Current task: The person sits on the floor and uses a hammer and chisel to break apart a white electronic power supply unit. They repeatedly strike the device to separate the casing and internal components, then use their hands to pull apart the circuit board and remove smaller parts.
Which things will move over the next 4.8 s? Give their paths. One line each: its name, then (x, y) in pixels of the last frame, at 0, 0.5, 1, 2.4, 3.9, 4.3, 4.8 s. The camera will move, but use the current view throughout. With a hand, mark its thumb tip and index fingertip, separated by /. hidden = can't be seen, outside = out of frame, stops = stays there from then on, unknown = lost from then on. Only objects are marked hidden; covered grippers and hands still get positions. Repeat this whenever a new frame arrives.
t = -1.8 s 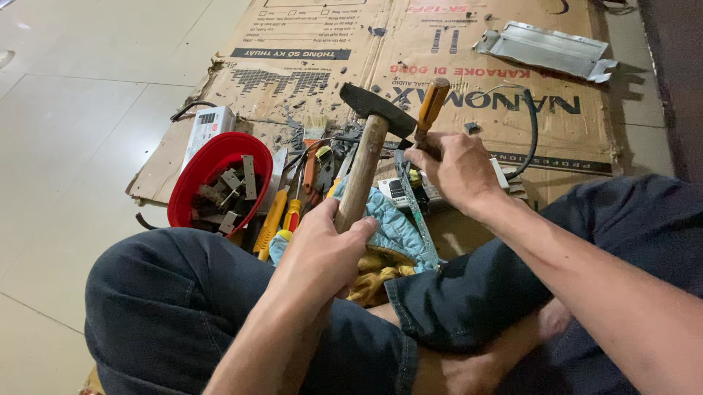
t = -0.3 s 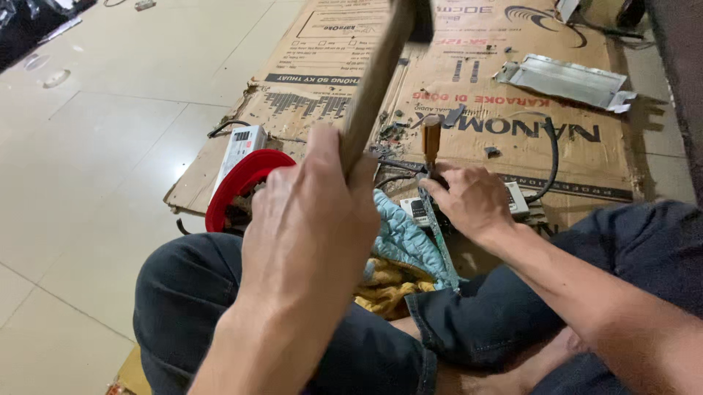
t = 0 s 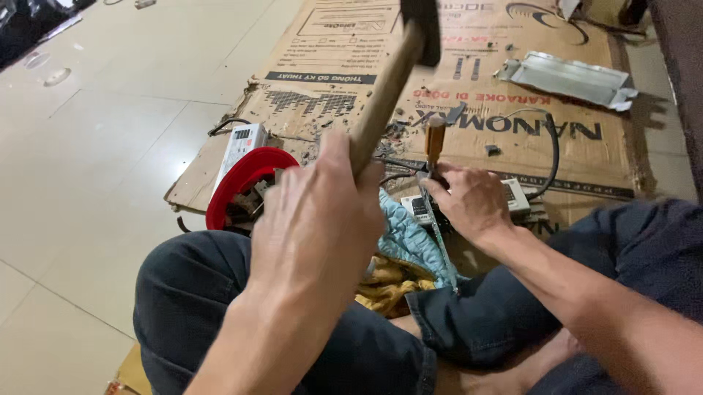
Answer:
wooden-handled hammer: (381, 104) (378, 116) (387, 130) (393, 156) (399, 156) (361, 155) (368, 179)
amber-handled screwdriver (chisel): (433, 159) (425, 161) (437, 160) (455, 156) (453, 160) (459, 158) (414, 145)
circuit board with cable: (438, 230) (437, 234) (441, 233) (446, 230) (450, 230) (452, 224) (444, 221)
small yellow transformer: hidden hidden hidden hidden hidden (458, 196) (436, 196)
left hand: (377, 165)/(356, 181) (375, 176)/(355, 187) (388, 186)/(358, 193) (392, 206)/(368, 215) (387, 195)/(375, 201) (362, 179)/(345, 183) (421, 112)/(406, 107)
right hand: (420, 182)/(434, 180) (420, 182)/(426, 184) (427, 182)/(436, 178) (440, 179)/(468, 200) (443, 180)/(458, 194) (424, 218)/(481, 214) (420, 224)/(454, 222)

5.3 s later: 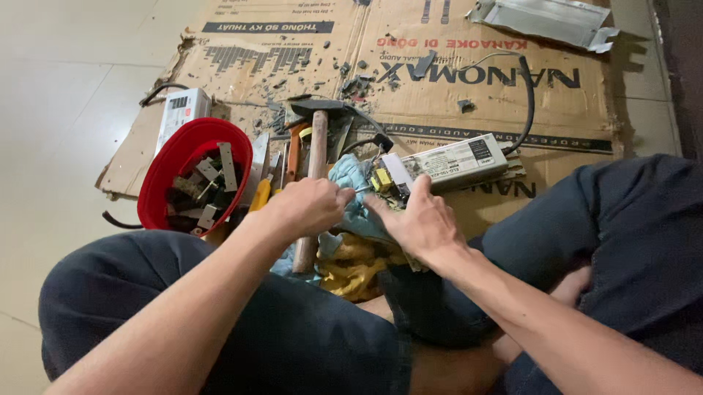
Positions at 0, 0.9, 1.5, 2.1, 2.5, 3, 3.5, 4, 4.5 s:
amber-handled screwdriver (chisel): (349, 193) (350, 195) (362, 193) (357, 190) (369, 172) hidden hidden hidden (363, 191)
circuit board with cable: (404, 206) (399, 202) (405, 200) (410, 203) (407, 201) (412, 193) (400, 176) (403, 194) (410, 215)
left hand: (356, 191)/(337, 208) (351, 193)/(336, 209) (370, 193)/(353, 203) (359, 189)/(360, 198) (371, 175)/(367, 186) (405, 149)/(396, 153) (435, 217)/(425, 214) (384, 196)/(379, 206) (365, 192)/(373, 193)
right hand: (367, 191)/(410, 193) (381, 203)/(418, 179) (383, 206)/(415, 184) (373, 207)/(420, 189) (383, 212)/(422, 187) (380, 204)/(428, 168) (401, 210)/(416, 192) (392, 182)/(418, 186) (375, 156)/(402, 189)

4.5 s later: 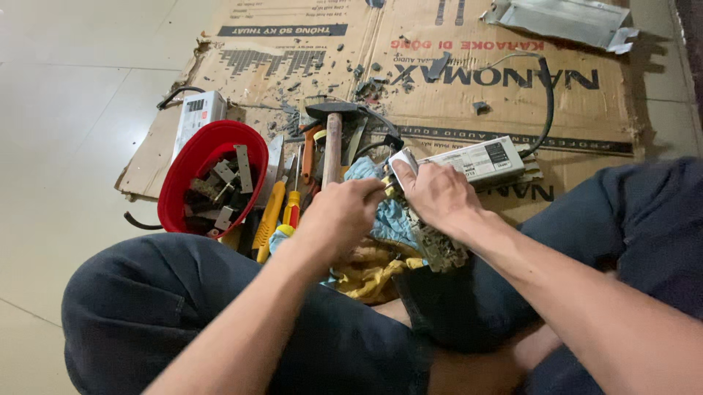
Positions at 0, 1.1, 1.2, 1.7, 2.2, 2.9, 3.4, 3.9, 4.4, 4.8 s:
amber-handled screwdriver (chisel): (379, 192) (378, 186) (374, 190) (371, 195) (369, 195) (387, 190) (380, 208) (382, 189) (383, 189) (390, 185)
circuit board with cable: (425, 217) (424, 217) (424, 218) (426, 215) (426, 212) (435, 210) (434, 205) (439, 208) (446, 203) (447, 205)
small yellow transformer: (390, 184) (387, 181) (386, 188) (384, 184) (384, 184) (399, 173) (409, 166) (420, 148) (423, 158) (422, 156)
left hand: (381, 194)/(388, 194) (382, 186)/(387, 186) (378, 193)/(382, 194) (376, 196)/(364, 208) (374, 199)/(360, 207) (391, 189)/(387, 215) (383, 208)/(372, 235) (390, 190)/(390, 203) (394, 181)/(394, 199) (393, 183)/(393, 197)
right hand: (390, 157)/(416, 191) (389, 145)/(418, 170) (387, 147)/(414, 174) (375, 146)/(405, 172) (375, 144)/(405, 168) (398, 141)/(431, 154) (397, 180)/(427, 143) (419, 155)/(437, 148) (420, 172)/(438, 158) (420, 169)/(436, 157)

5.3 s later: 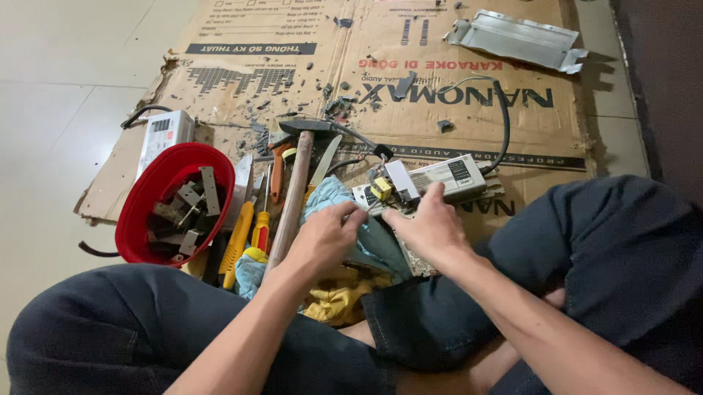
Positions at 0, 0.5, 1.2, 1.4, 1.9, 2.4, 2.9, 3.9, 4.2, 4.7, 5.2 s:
amber-handled screwdriver (chisel): (360, 216) (366, 203) (362, 203) (364, 201) (367, 187) (363, 188) (363, 271) stops
circuit board with cable: (408, 217) (402, 222) (412, 203) (413, 204) (409, 202) (412, 200) (415, 198) (418, 205) stops
red-handled pliers: hidden hidden hidden hidden hidden hidden hidden (308, 204) (308, 204) (306, 197) (312, 183)
small yellow transformer: (381, 188) (380, 183) (381, 173) (380, 175) (379, 172) (386, 171) (393, 167) stops
left hand: (366, 211)/(368, 220) (365, 204)/(360, 218) (362, 206)/(369, 224) (361, 198)/(368, 211) (357, 203)/(355, 207) (360, 203)/(355, 222) (300, 232)/(281, 223) (309, 215)/(282, 208) (315, 218)/(281, 208) (307, 212)/(296, 217) (317, 205)/(320, 186)
right hand: (378, 216)/(422, 197) (382, 211)/(390, 223) (438, 162)/(388, 206) (421, 189)/(393, 212) (409, 189)/(393, 216) (440, 169)/(385, 214) (438, 181)/(391, 204) (430, 189)/(397, 207) (432, 185)/(394, 210) (434, 177)/(390, 210) (431, 178)/(389, 207)

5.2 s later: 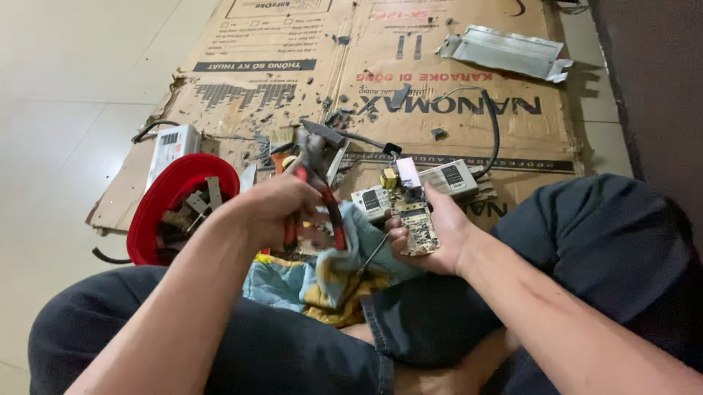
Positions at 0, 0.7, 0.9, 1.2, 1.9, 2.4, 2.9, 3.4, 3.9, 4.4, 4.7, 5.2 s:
circuit board with cable: (414, 211) (412, 213) (412, 212) (407, 215) (403, 201) (417, 206) (416, 207) (411, 212) (412, 208) (416, 205) (418, 207) (403, 207)
red-handled pliers: (312, 189) (363, 228) (364, 228) (366, 228) (357, 189) (354, 226) (347, 205) (345, 206) (366, 220) (363, 232) (352, 204) (369, 201)
small yellow transformer: (389, 178) (386, 180) (386, 179) (384, 180) (389, 188) (392, 174) (392, 174) (389, 177) (388, 178) (388, 177) (392, 178) (386, 192)
left hand: (317, 210)/(319, 192) (366, 236)/(371, 236) (374, 231)/(377, 232) (393, 230)/(391, 239) (336, 209)/(332, 201) (362, 239)/(366, 237) (361, 213)/(344, 207) (358, 208)/(341, 203) (386, 228)/(367, 236) (370, 233)/(368, 249) (358, 224)/(345, 238) (367, 222)/(353, 218)
right hand: (426, 183)/(386, 212) (422, 182)/(387, 219) (422, 182)/(384, 219) (418, 185)/(395, 215) (404, 181)/(397, 225) (434, 169)/(385, 213) (431, 172)/(386, 213) (425, 172)/(387, 214) (412, 173)/(400, 204) (427, 166)/(384, 217) (423, 173)/(389, 217) (396, 176)/(388, 224)

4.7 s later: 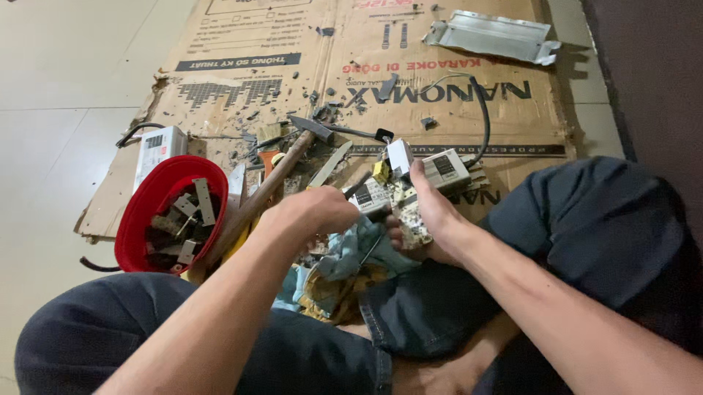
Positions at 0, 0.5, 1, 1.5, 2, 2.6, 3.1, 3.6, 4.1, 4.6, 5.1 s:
circuit board with cable: (408, 200) (393, 200) (393, 199) (389, 198) (402, 213) (399, 213) (398, 216) (393, 205) (390, 219) (410, 195) (440, 167)
red-handled pliers: (341, 200) (357, 196) (346, 199) (344, 201) (341, 228) (323, 220) (348, 214) (340, 213) (329, 232) (321, 227) (331, 238)
small yellow transformer: (380, 171) (374, 186) (369, 181) (368, 181) (375, 181) (369, 185) (368, 190) (360, 192) (353, 193) (357, 193) (368, 204)
left hand: (348, 220)/(336, 234) (357, 217)/(344, 214) (357, 224)/(332, 227) (337, 228)/(330, 234) (344, 246)/(336, 233) (321, 259)/(321, 262) (373, 237)/(343, 228) (349, 230)/(335, 240) (339, 253)/(330, 261) (325, 251)/(321, 257) (329, 261)/(333, 258)
right hand: (411, 165)/(380, 211) (383, 169)/(379, 219) (399, 169)/(396, 202) (390, 172)/(394, 204) (402, 171)/(388, 198) (390, 170)/(370, 208) (387, 171)/(392, 183) (359, 178)/(386, 191) (366, 197)/(379, 209) (394, 165)/(408, 200) (423, 164)/(457, 154)

